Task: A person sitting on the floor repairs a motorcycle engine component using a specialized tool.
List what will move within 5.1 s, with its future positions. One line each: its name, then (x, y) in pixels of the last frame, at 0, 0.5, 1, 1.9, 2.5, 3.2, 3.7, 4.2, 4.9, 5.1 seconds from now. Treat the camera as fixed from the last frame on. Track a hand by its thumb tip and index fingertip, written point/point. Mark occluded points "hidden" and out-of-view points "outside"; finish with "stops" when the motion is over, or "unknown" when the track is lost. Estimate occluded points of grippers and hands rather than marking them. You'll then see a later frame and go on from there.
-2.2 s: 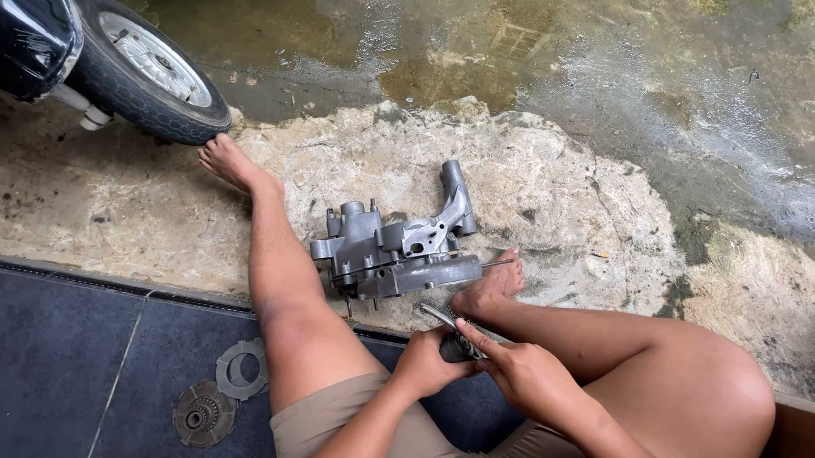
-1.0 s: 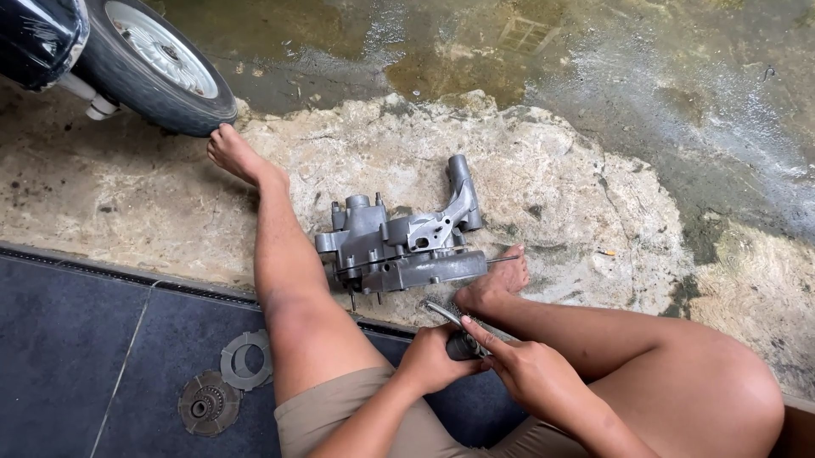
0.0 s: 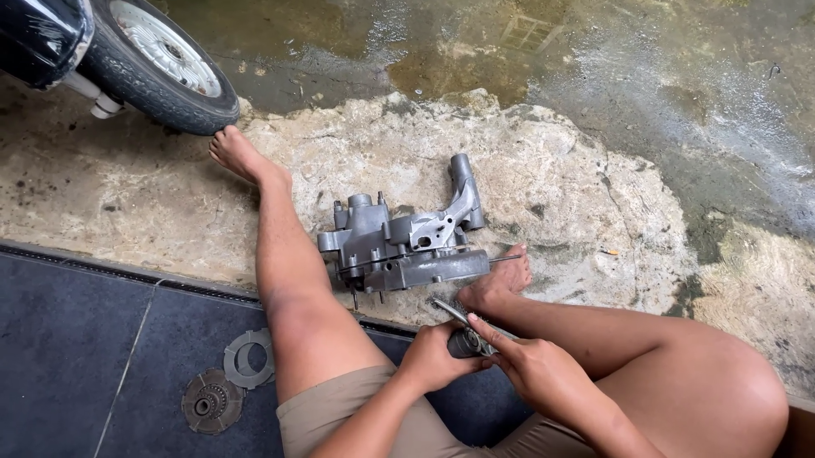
right hand: (497, 364)/(473, 318) (496, 366)/(473, 318) (495, 367)/(472, 317) (502, 369)/(474, 326) (495, 372)/(469, 324) (499, 370)/(470, 323) (496, 369)/(469, 321) (496, 364)/(467, 316) (496, 367)/(466, 322) (508, 380)/(475, 332)

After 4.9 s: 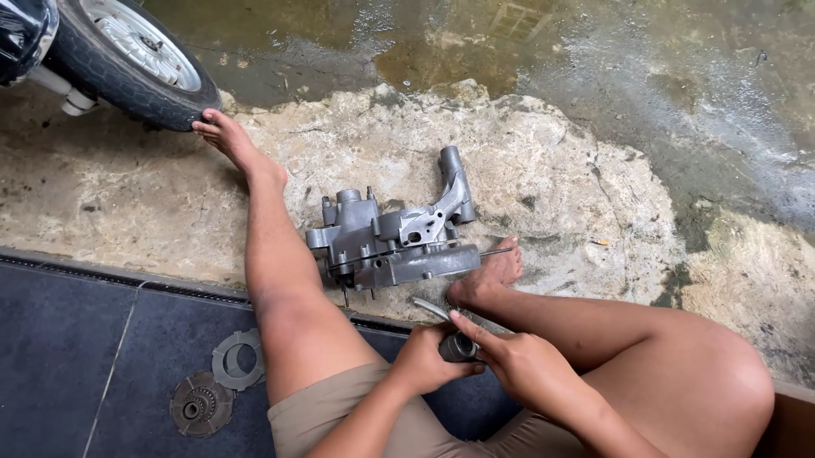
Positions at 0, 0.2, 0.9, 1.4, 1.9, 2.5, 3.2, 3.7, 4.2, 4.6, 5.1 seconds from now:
curved wire brush: (447, 316) (453, 327) (457, 319) (454, 312) (441, 312) (453, 315) (448, 322) (448, 314) (457, 319) (466, 318) (456, 308)
metal crankshaft with connecting rod: (458, 346) (455, 335) (449, 324) (455, 335) (456, 344) (454, 332) (458, 339) (451, 331) (445, 334) (442, 329) (452, 336)
left hand: (477, 370)/(467, 344) (467, 356)/(460, 334) (466, 340)/(451, 318) (471, 361)/(461, 335) (474, 371)/(464, 349) (468, 355)/(456, 325) (470, 360)/(462, 333) (465, 351)/(452, 325) (466, 359)/(449, 328) (467, 356)/(448, 322) (475, 366)/(459, 336)
right hand: (487, 360)/(457, 316) (499, 374)/(466, 326) (494, 365)/(466, 316) (485, 358)/(461, 312) (483, 354)/(451, 310) (491, 360)/(460, 316) (487, 366)/(456, 321) (489, 351)/(460, 312) (500, 352)/(467, 317) (506, 351)/(477, 313) (492, 342)/(467, 301)

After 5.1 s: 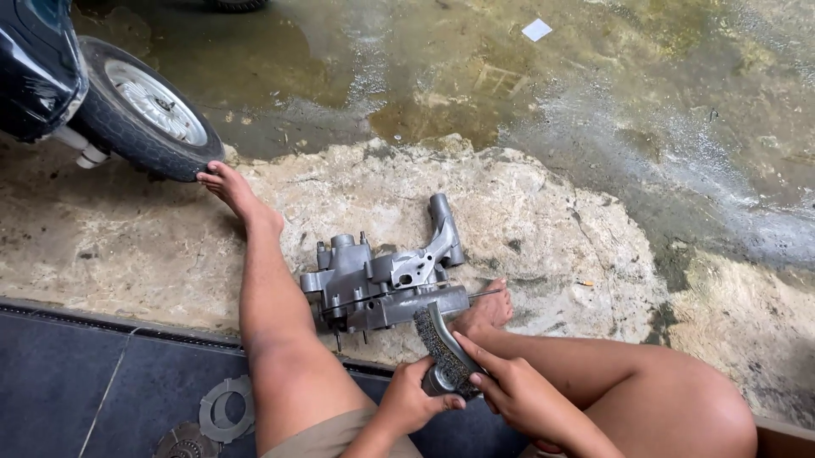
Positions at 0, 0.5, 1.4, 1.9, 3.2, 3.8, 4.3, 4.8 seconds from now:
curved wire brush: (446, 349) (449, 358) (449, 355) (451, 357) (447, 365) (443, 365) (442, 350) (446, 365)
metal crankshaft with connecting rod: (443, 378) (437, 374) (437, 379) (439, 380) (433, 384) (435, 391) (448, 397) (442, 394)
left hand: (467, 407)/(451, 377) (461, 400)/(445, 368) (464, 407)/(449, 372) (467, 408)/(449, 372) (444, 385)/(437, 366) (417, 367)/(433, 362) (439, 376)/(439, 391) (431, 374)/(434, 385)
right hand: (483, 381)/(456, 341) (485, 393)/(461, 353) (483, 390)/(461, 350) (484, 393)/(462, 351) (485, 404)/(461, 363) (479, 402)/(456, 359) (468, 381)/(450, 341) (478, 399)/(455, 357)

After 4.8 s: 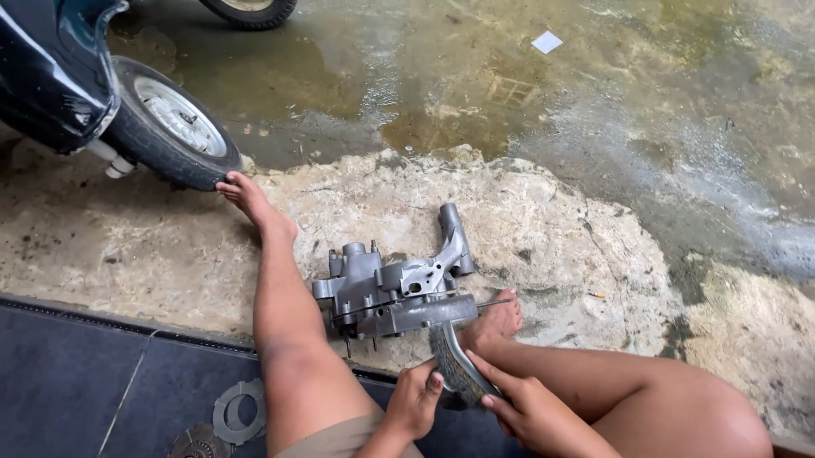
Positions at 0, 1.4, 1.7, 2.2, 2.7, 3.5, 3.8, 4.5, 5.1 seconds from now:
curved wire brush: (457, 366) (460, 366) (459, 369) (456, 358) (459, 363) (445, 356) (447, 345) (440, 348) (461, 376)
metal crankshaft with connecting rod: (452, 394) (452, 397) (452, 402) (459, 408) (451, 397) (445, 397) (440, 381) (442, 390) (447, 390)
left hand: (442, 374)/(445, 386) (432, 366)/(449, 381) (435, 369)/(444, 392) (446, 372)/(444, 400) (436, 365)/(443, 386) (435, 376)/(444, 385) (429, 367)/(440, 365) (480, 423)/(445, 396) (465, 399)/(450, 386)
right hand: (489, 401)/(466, 358) (490, 404)/(474, 357) (491, 407)/(476, 361) (483, 394)/(470, 347) (486, 399)/(472, 353) (472, 392)/(456, 346) (472, 387)/(457, 341) (467, 387)/(454, 338) (495, 416)/(477, 368)

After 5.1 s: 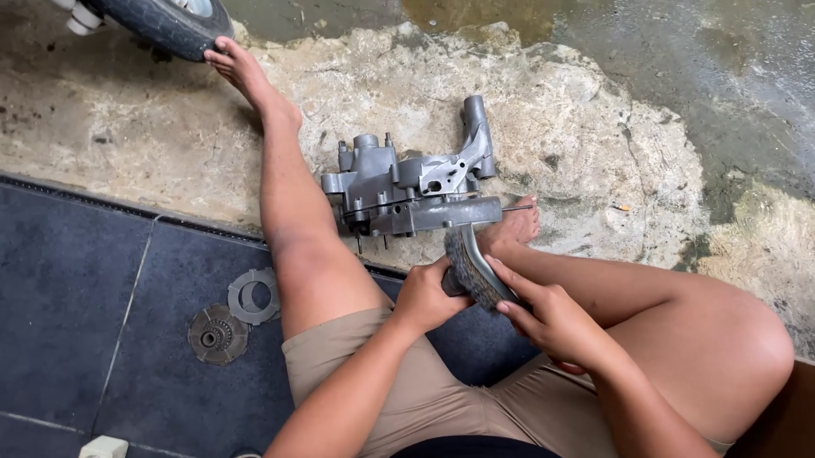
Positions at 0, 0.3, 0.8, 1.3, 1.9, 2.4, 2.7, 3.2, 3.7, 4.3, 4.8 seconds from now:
curved wire brush: (472, 270) (464, 270) (463, 258) (454, 245) (455, 242) (463, 259) (462, 248) (465, 246) (469, 244) (468, 238) (458, 255)
metal crankshaft with connecting rod: (456, 282) (452, 279) (451, 277) (447, 276) (453, 271) (448, 271) (449, 267) (453, 269) stops
left hand: (474, 291)/(459, 279) (467, 292)/(457, 274) (467, 279)/(454, 279) (461, 284)/(451, 275) (470, 288)/(456, 266) (464, 287)/(453, 264) (464, 286)/(452, 263) (467, 288)/(455, 261) (468, 284)/(453, 258) (473, 284)/(457, 259) (463, 282)/(450, 263)
right hand: (505, 307)/(490, 262) (504, 311)/(479, 266) (492, 295)/(478, 247) (479, 284)/(468, 238) (486, 284)/(471, 233) (498, 303)/(478, 258) (491, 290)/(475, 243) (494, 285)/(481, 240) (494, 283)/(479, 238) (497, 279)/(480, 232) (496, 301)/(474, 252)

